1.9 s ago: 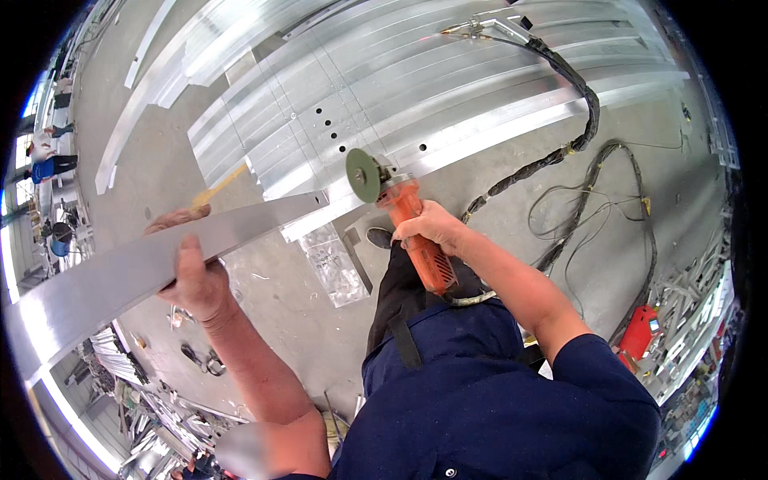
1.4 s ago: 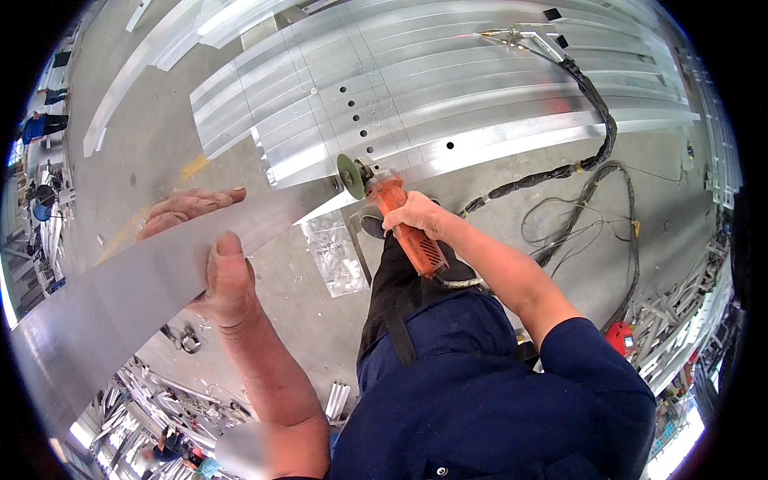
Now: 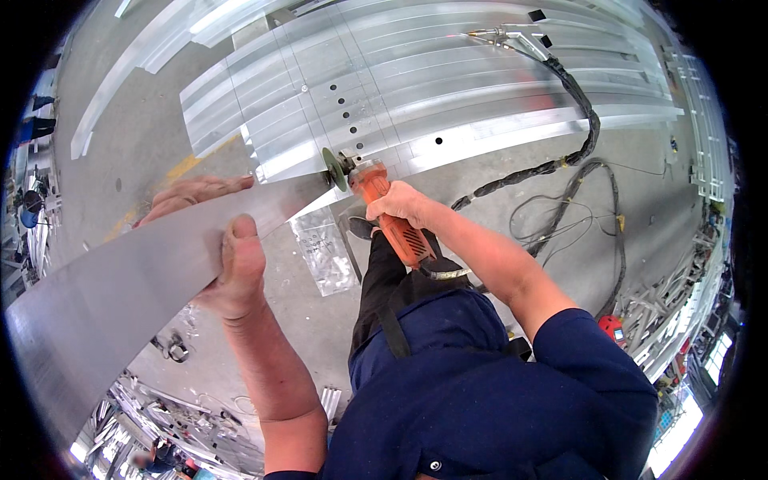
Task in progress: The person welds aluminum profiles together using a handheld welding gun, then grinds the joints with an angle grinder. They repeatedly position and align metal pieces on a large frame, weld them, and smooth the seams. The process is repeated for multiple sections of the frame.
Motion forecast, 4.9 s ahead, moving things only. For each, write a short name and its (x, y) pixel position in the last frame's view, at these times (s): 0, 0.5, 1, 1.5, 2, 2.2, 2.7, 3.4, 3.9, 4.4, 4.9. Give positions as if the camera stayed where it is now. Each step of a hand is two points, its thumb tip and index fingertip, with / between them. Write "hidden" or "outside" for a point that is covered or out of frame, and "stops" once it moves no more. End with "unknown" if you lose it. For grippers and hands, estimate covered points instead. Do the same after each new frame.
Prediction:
orange angle grinder: (386, 212) (386, 214) (388, 217) (397, 230) (387, 216) (384, 213) (441, 223) (576, 296) (570, 374) (597, 395) (612, 372)
aluminum square tube with a hole: (192, 252) (188, 253) (183, 260) (179, 261) (190, 271) (190, 275) (183, 238) (146, 205) stops
left hand: (252, 213)/(201, 203) (255, 214)/(198, 204) (252, 218)/(190, 209) (245, 217)/(195, 207) (249, 226)/(198, 215) (249, 225)/(199, 216) (249, 207)/(210, 182) (478, 319)/(478, 295) (537, 371)/(542, 352) (568, 390)/(575, 373) (594, 342)/(595, 336)
right hand: (371, 218)/(375, 210) (373, 220)/(375, 213) (373, 222)/(377, 216) (383, 236)/(385, 228) (371, 218)/(375, 212) (369, 218)/(373, 212) (424, 227)/(423, 217) (571, 293)/(565, 276) (569, 365)/(565, 353) (589, 394)/(591, 381) (607, 374)/(603, 363)

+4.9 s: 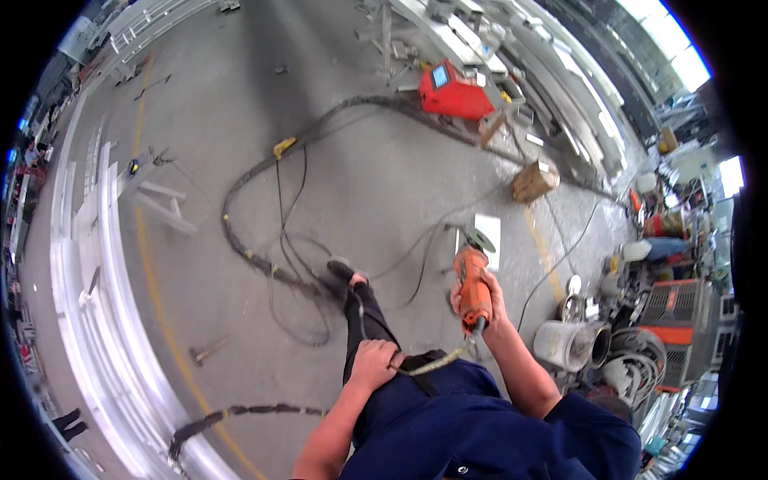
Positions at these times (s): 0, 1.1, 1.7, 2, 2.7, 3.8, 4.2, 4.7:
orange angle grinder: (473, 282) (395, 159) stops
left hand: (404, 356)/(394, 354) (377, 255)/(358, 252) (437, 256)/(418, 258) (455, 297)/(446, 304) (468, 407)/(475, 402) outside outside outside
right hand: (483, 271)/(462, 276) (396, 167)/(395, 168) (419, 197)/(417, 203) (443, 148)/(446, 148) (309, 343)/(311, 340) outside stops

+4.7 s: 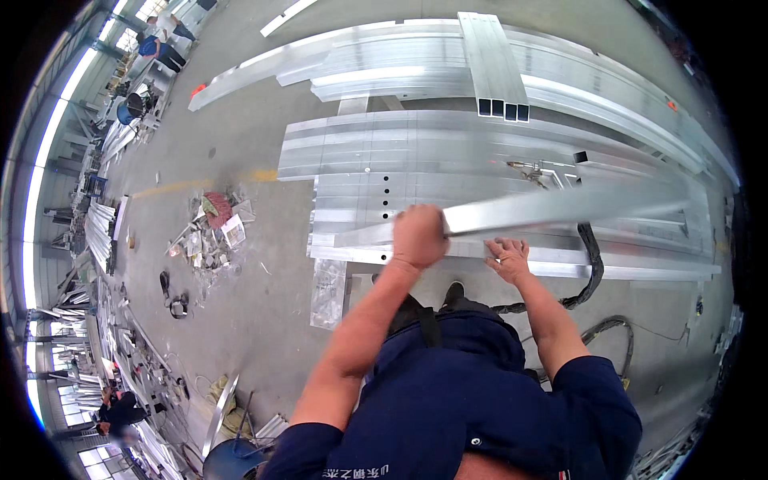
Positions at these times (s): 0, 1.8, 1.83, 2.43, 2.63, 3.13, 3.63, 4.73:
aluminum square tube with a hole: (480, 216) (475, 204) (386, 157) (246, 228) (347, 188) (592, 261) (686, 294) (692, 245)
left hand: (436, 232)/(430, 218) (413, 237)/(408, 217) (381, 236)/(376, 215) (257, 238)/(256, 213) (383, 223)/(385, 189) (523, 320)/(534, 300) (534, 338)/(537, 321) (571, 287)/(568, 279)
right hand: (488, 261)/(488, 241) (486, 261)/(489, 243) (485, 261)/(488, 242) (490, 231)/(494, 210) (478, 278)/(482, 233) (516, 382)/(523, 384) (654, 307)/(642, 315) (558, 387)/(553, 394)

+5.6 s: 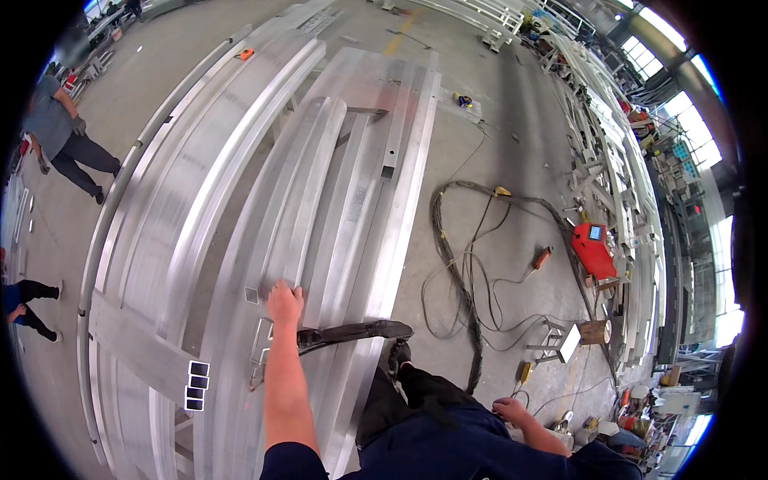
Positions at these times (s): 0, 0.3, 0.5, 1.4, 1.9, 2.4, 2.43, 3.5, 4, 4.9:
plain aluminum square tube: (310, 192) (314, 203) (319, 204) outside outside hidden hidden hidden hidden outside
handheld welding gun: (266, 346) (266, 346) (266, 346) (266, 346) (266, 346) (266, 346) (266, 346) (294, 323) (270, 436) (270, 418)
left hand: (298, 290)/(284, 287) (307, 279)/(301, 284) (319, 278)/(313, 284) outside outside outside outside outside outside outside
right hand: (494, 406)/(492, 405) (500, 403)/(498, 402) (498, 394)/(496, 393) (420, 450)/(394, 444) outside outside outside (339, 319)/(323, 299) (314, 420)/(300, 410) (309, 403)/(293, 391)

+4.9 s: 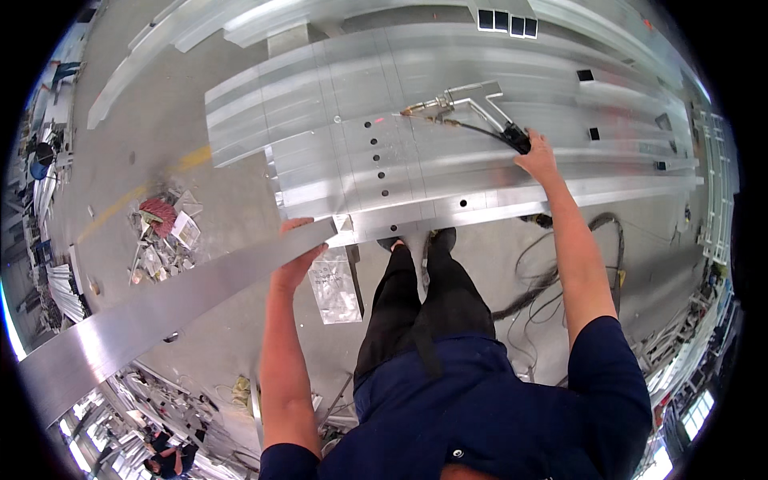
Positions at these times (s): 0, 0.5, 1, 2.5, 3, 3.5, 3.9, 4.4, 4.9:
plain aluminum square tube: (198, 292) (271, 272) (290, 279) (301, 274) (291, 277) outside (396, 127) hidden hidden
left hand: (322, 249)/(307, 225) (342, 244)/(331, 220) (341, 240)/(331, 220) (344, 232)/(335, 220) (343, 232)/(340, 225) (296, 213)/(272, 206) (295, 229)/(278, 232) (362, 281)/(357, 273) (522, 308)/(519, 301)
right hand: (520, 153)/(526, 132) (378, 232)/(371, 201) (355, 236)/(346, 193) (355, 236)/(348, 190) (352, 242)/(343, 211) (331, 243)/(332, 216) (506, 318)/(511, 316) (515, 350)/(512, 351) (543, 321)/(542, 326)

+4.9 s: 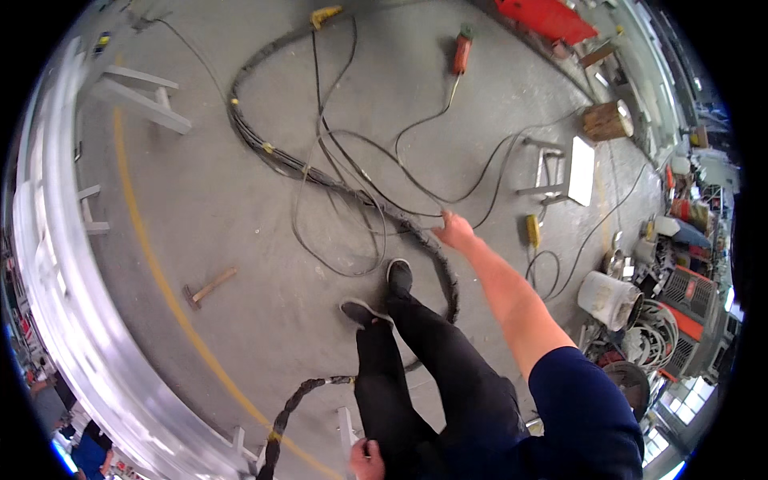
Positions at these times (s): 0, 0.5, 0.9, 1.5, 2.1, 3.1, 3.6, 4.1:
orange angle grinder: (462, 52) (456, 52) (469, 108) (460, 149) (543, 187) (413, 286) (203, 360) (265, 450)
left hand: (375, 442)/(368, 441) (378, 411)/(369, 414) (439, 274)/(439, 283) (599, 259)/(585, 275) (458, 237)/(484, 245) (452, 456)/(393, 441) outside outside
right hand: (431, 232)/(443, 214) (418, 237)/(420, 247) (437, 331)/(434, 336) (470, 169)/(457, 178) (547, 435)/(529, 419) (404, 444)/(394, 425) outside outside

